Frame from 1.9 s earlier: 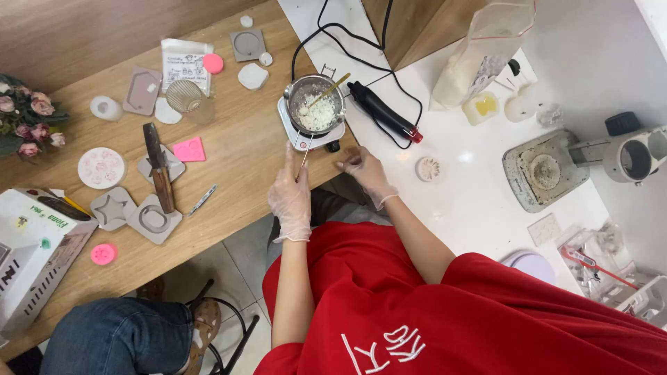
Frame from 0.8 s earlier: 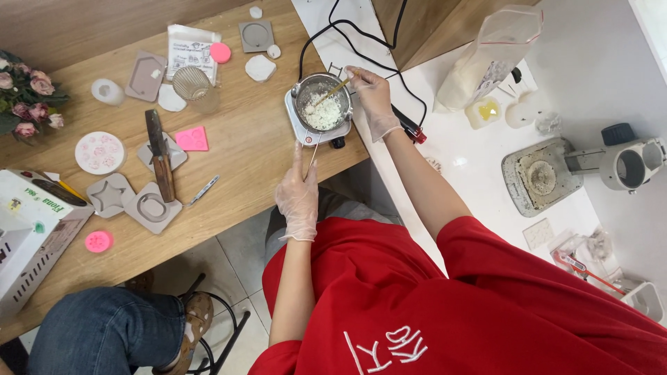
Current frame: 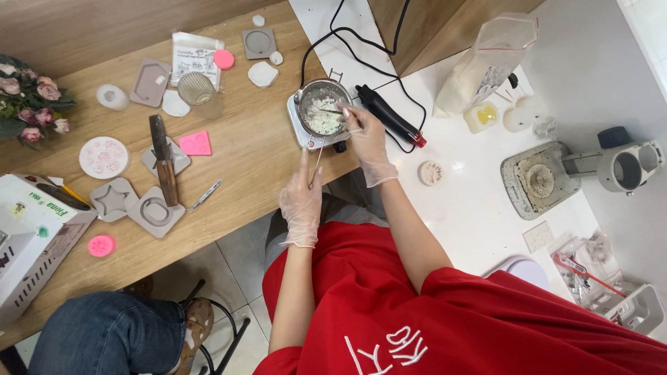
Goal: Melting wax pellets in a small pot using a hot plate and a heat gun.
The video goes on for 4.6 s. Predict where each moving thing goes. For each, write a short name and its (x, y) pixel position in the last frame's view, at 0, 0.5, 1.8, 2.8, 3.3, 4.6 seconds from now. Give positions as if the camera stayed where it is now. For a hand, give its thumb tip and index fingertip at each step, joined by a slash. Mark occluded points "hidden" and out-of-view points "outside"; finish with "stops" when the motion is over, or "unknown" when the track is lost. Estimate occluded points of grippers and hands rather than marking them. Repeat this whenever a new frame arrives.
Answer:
thin gold stirring spoon: (335, 111) (352, 111) (351, 111) (340, 112) (342, 109) (353, 105)
right hand: (342, 109)/(340, 102) (363, 106)/(358, 102) (363, 104)/(357, 100) (354, 110)/(345, 109) (357, 106)/(348, 103) (356, 104)/(349, 101)

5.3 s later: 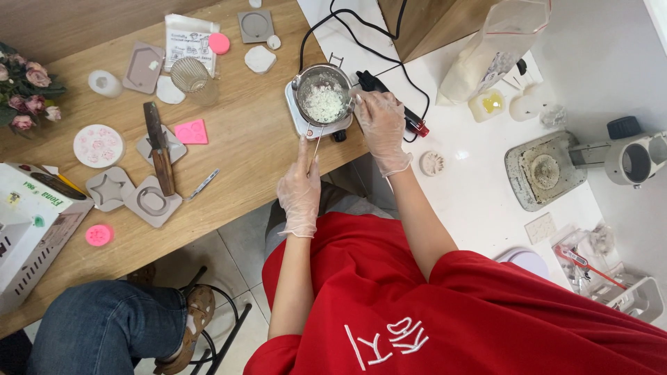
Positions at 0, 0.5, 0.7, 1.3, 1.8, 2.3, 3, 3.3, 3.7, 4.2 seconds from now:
thin gold stirring spoon: (350, 99) (348, 105) (348, 105) (347, 104) (347, 104) (345, 103) (338, 94) (335, 87) (336, 94) (341, 95)
right hand: (355, 97)/(355, 97) (348, 101)/(352, 106) (352, 103)/(351, 103) (355, 101)/(350, 103) (354, 95)/(351, 100) (354, 93)/(349, 101) (345, 87)/(343, 96) (344, 86)/(342, 92) (342, 88)/(339, 94) (347, 85)/(349, 94)

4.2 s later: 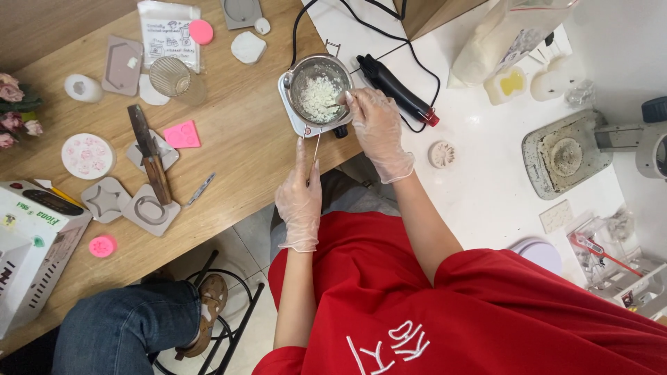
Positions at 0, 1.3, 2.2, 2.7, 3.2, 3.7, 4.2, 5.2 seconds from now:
thin gold stirring spoon: (336, 105) (347, 112) (347, 112) (336, 111) (348, 104) (348, 96) (334, 89) (322, 100)
right hand: (341, 95)/(345, 103) (349, 106)/(346, 111) (354, 104)/(346, 111) (344, 106)/(341, 116) (356, 100)/(348, 105) (349, 93)/(341, 97) (335, 85)/(331, 90) (329, 95)/(326, 101)

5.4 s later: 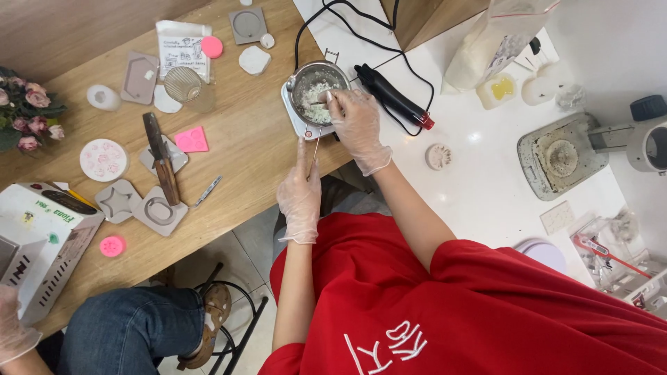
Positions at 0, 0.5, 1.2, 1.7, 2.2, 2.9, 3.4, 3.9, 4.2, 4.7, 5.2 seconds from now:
small steel melting pot: (320, 95) (321, 94) (325, 95) (333, 105) (333, 100) (326, 89) (326, 87) (324, 84) stops
thin gold stirring spoon: (320, 103) (323, 105) (336, 105) (353, 96) (344, 102) (344, 97) (347, 90) (359, 79) (345, 96) (340, 95) (339, 95)
left hand: (317, 163)/(305, 137) (319, 163)/(306, 136) (320, 164)/(307, 137) (304, 159)/(286, 141) (314, 151)/(296, 143) (311, 143)/(309, 154) (320, 145)/(318, 160) (317, 142)/(316, 157) (314, 140)/(307, 145) (143, 65)/outside (300, 127)/(276, 121)
right hand: (326, 95)/(323, 101) (324, 99)/(323, 102) (348, 92)/(342, 100) (359, 87)/(349, 88) (356, 92)/(348, 93) (364, 87)/(351, 90) (368, 83)/(355, 83) (387, 69)/(369, 68) (367, 85)/(353, 84) (362, 84)/(349, 82) (360, 85)/(347, 83)

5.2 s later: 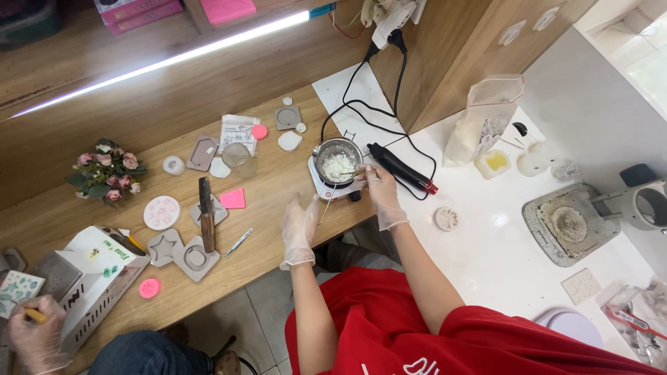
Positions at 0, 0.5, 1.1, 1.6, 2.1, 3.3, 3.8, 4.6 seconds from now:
thin gold stirring spoon: (351, 173) (352, 173) (351, 175) (352, 173) (348, 169) (363, 157) (362, 160) (363, 163)
left hand: (317, 196)/(299, 193) (324, 206)/(319, 206) (326, 207)/(324, 210) (327, 207)/(322, 209) (338, 211)/(323, 191) stops
right hand: (368, 165)/(357, 164) (368, 167)/(358, 165) (367, 168)/(358, 166) (367, 168)/(359, 167) (353, 160)/(347, 164) (366, 146)/(360, 153) (362, 148)/(361, 156) (362, 150)/(364, 153)

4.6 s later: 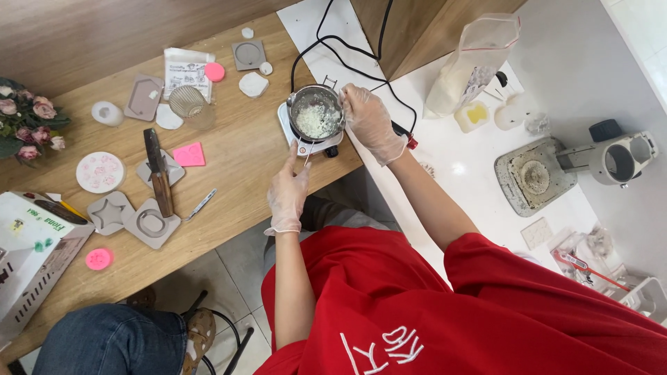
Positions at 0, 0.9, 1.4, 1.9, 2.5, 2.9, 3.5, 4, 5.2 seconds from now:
thin gold stirring spoon: (341, 109) (344, 120) (344, 119) (346, 110) (345, 116) (343, 109) (339, 104) (343, 107) (336, 96)
right hand: (340, 95)/(341, 98) (354, 115)/(351, 124) (354, 118)/(352, 127) (355, 101)/(354, 110) (353, 108)/(351, 118) (349, 99)/(349, 110) (345, 96)/(348, 106) (351, 97)/(353, 106) (343, 94)/(338, 95)

